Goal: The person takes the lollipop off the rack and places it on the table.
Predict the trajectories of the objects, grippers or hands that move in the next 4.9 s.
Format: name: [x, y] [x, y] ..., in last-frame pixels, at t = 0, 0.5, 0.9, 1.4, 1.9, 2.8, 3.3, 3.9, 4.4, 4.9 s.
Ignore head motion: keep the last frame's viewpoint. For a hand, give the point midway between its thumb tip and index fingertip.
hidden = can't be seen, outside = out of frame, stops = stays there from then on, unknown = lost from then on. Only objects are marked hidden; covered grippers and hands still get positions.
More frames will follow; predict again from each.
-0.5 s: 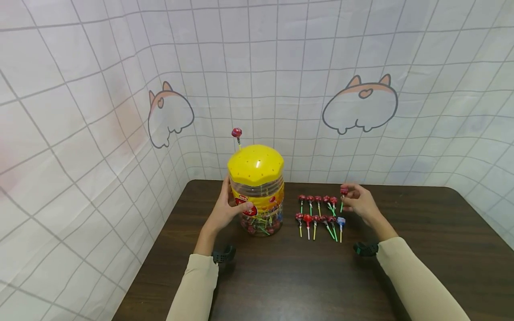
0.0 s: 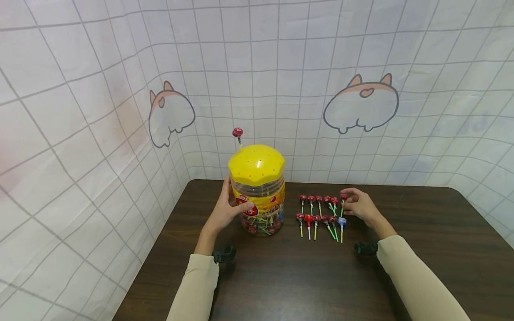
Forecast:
red lollipop with yellow stick: [239, 137] [239, 137] [239, 137] [239, 137] [239, 137] [239, 137] [239, 137] [238, 136] [241, 131] [258, 135]
right hand: [337, 197] [337, 198] [337, 199] [337, 199] [340, 191] [265, 142] [245, 135] [239, 137] [241, 130] [256, 132]

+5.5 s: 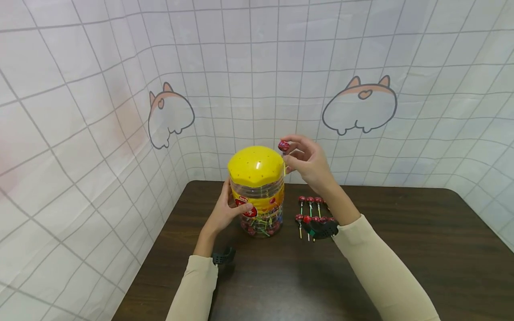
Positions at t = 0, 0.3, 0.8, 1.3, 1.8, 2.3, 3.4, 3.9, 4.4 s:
red lollipop with yellow stick: [284, 152] [301, 165] [329, 181] [344, 187] [350, 192] [351, 200] [350, 213] stops
right hand: [280, 150] [296, 160] [324, 175] [338, 181] [343, 187] [345, 197] [344, 208] stops

